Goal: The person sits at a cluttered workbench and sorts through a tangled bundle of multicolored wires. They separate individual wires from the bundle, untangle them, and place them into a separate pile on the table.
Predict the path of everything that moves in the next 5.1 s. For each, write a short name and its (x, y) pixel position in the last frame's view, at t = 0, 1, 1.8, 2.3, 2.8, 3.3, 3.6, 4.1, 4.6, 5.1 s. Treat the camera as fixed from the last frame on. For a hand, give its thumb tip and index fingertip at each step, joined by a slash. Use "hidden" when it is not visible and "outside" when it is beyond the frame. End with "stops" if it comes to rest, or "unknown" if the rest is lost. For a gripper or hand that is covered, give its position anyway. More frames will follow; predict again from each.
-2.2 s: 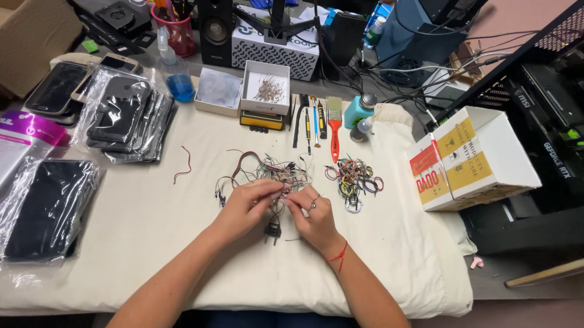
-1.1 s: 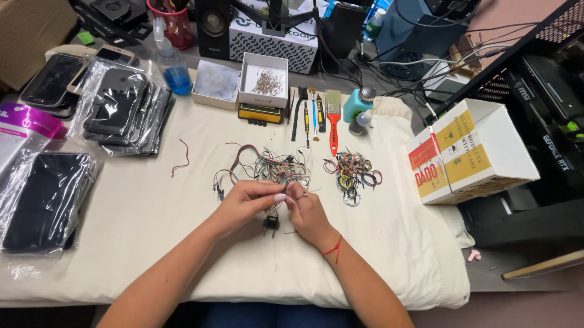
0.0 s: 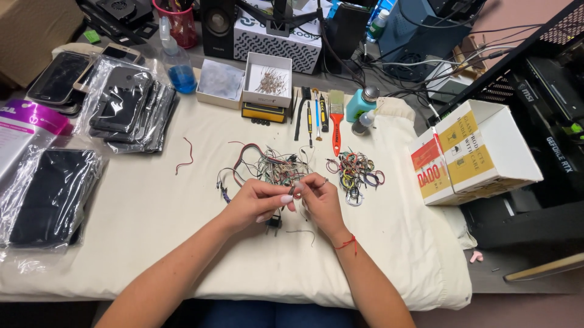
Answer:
short thin black wire: (294, 190) (291, 188) (293, 183) (292, 185) (289, 186) (288, 188) (286, 189) (283, 190) (277, 180) (288, 182)
left hand: (288, 199)/(297, 186) (286, 192)/(294, 189) (284, 191)/(292, 185) (280, 187)/(284, 179) (281, 187)/(284, 179) (281, 187)/(283, 180) (282, 189)/(284, 181) (280, 186)/(282, 179) (268, 174)/(269, 167) (279, 182)/(279, 176)
right hand: (297, 181)/(297, 187) (297, 184)/(297, 181) (301, 177)/(296, 175) (301, 180)/(297, 180) (293, 188)/(292, 185) (290, 192)/(290, 192) (287, 193)/(282, 192) (279, 197)/(280, 196) (287, 209)/(283, 172) (295, 186)/(295, 179)

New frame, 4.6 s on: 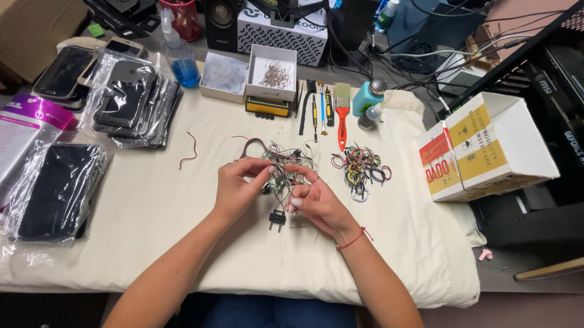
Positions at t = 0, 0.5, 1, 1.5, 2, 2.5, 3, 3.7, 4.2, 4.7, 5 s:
short thin black wire: (281, 175) (292, 177) (296, 177) (286, 181) (287, 184) (287, 182) (293, 181) (293, 179) (294, 180) (290, 173) (291, 172)
left hand: (272, 169)/(273, 162) (284, 176)/(284, 171) (288, 180)/(289, 177) (286, 180)/(286, 174) (282, 185)/(290, 174) (276, 180)/(280, 172) (285, 186)/(285, 178) (288, 185)/(287, 177) (285, 182)/(286, 177) stops
right hand: (292, 204)/(288, 166) (300, 180)/(300, 174) (303, 175)/(303, 169) (287, 187)/(284, 181) (293, 189)/(291, 185) (295, 192)/(296, 177) (299, 182)/(297, 175) (297, 180)/(302, 170) (299, 179)/(314, 177) (288, 193)/(304, 172) (298, 179)/(305, 177)

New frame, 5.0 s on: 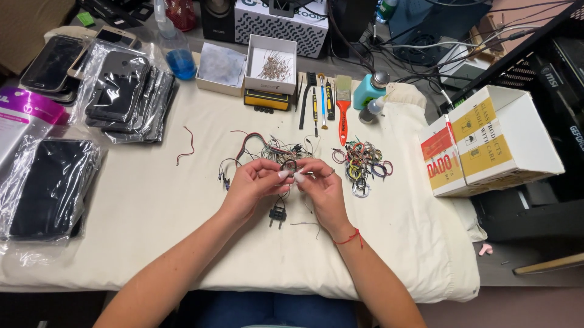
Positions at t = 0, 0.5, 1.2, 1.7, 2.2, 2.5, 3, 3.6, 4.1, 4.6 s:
short thin black wire: (290, 169) (293, 173) (284, 176) (295, 178) (288, 175) (295, 178) (296, 182) (295, 186) (289, 178) (290, 179)
left hand: (285, 175)/(283, 170) (287, 180)/(288, 167) (277, 170)/(275, 163) (289, 184)/(288, 174) (284, 182)/(283, 174) (289, 187)/(289, 177) (290, 186)/(294, 178) (289, 189)/(295, 183) (282, 181)/(285, 174) (280, 181)/(282, 173)
right hand: (297, 176)/(304, 173) (304, 169)/(307, 167) (288, 185)/(292, 181) (300, 177)/(303, 172) (287, 187)/(286, 183) (295, 178)/(299, 172) (296, 185)/(300, 176) (298, 188)/(295, 175) (293, 185)/(297, 170) (294, 186)/(297, 168)

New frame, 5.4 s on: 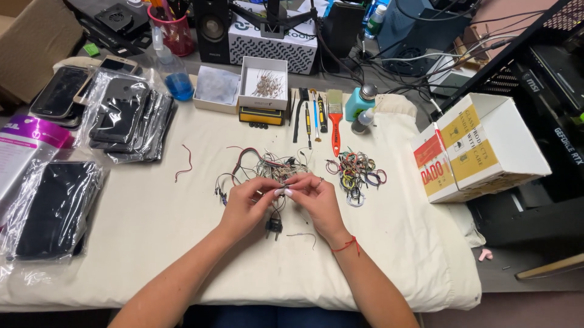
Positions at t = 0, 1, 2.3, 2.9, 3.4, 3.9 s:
tangled bundle of multicolored wires with black plug: (271, 169) (271, 169) (275, 179) (271, 176) (275, 182) (290, 172)
short thin black wire: (284, 188) (371, 158) hidden hidden hidden hidden
left hand: (278, 193)/(281, 186) (261, 175)/(262, 170) (239, 162)/(239, 156) (252, 163)/(253, 158) (257, 170)/(257, 154) (254, 170)/(242, 142)
right hand: (284, 192)/(288, 187) (373, 162)/(375, 157) (332, 169)/(320, 155) (270, 191)/(266, 180) (283, 171)/(277, 169) (292, 171)/(288, 170)

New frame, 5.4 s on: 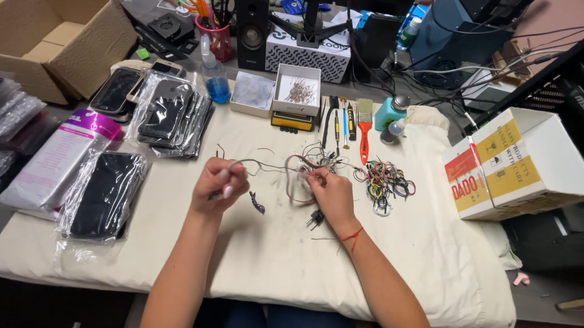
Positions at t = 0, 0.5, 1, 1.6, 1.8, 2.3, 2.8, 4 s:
tangled bundle of multicolored wires with black plug: (316, 166) (318, 170) (333, 170) (318, 165) stops
long gray and black wire: (245, 163) (210, 140) (175, 170) (307, 194) (315, 196) (319, 192) (297, 178) (307, 188)
left hand: (230, 175)/(242, 169) (191, 141)/(200, 133) (171, 137)/(178, 127) (300, 203)/(312, 196) (306, 209)/(318, 202) (302, 221)/(311, 216) (257, 210)/(271, 206) (294, 195)/(313, 191)
right hand: (309, 178)/(311, 177) (318, 176)/(317, 174) (341, 161)/(338, 160) (306, 188)/(308, 170) (325, 177)/(318, 170) (354, 159)/(352, 155) (372, 158)/(369, 152) (319, 186)/(317, 181)

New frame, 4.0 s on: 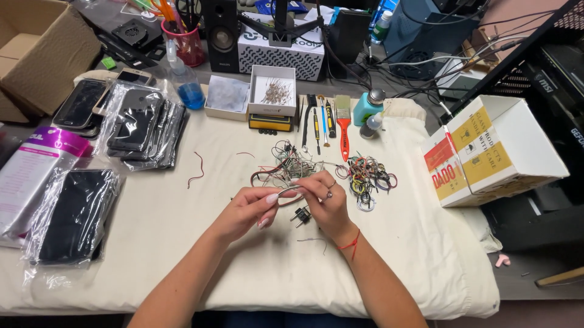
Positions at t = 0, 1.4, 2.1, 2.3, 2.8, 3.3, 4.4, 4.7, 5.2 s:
long gray and black wire: (287, 190) (268, 187) (285, 190) (289, 191) (288, 192) (281, 187) (287, 189) (280, 198) (284, 195)
left hand: (274, 199)/(293, 193) (270, 185)/(280, 177) (277, 198)/(290, 192) (282, 200)/(293, 195) (282, 201)/(295, 193) (275, 192)/(284, 199) (276, 191)/(290, 186) (271, 179)/(284, 173) (276, 190)/(290, 180)
right hand: (298, 188)/(296, 183) (277, 202)/(280, 203) (290, 191)/(294, 188) (291, 189)/(296, 187) (294, 185)/(300, 187) (290, 182)/(290, 188) (297, 186)/(299, 183) (294, 199)/(296, 197) (298, 200)/(298, 195)

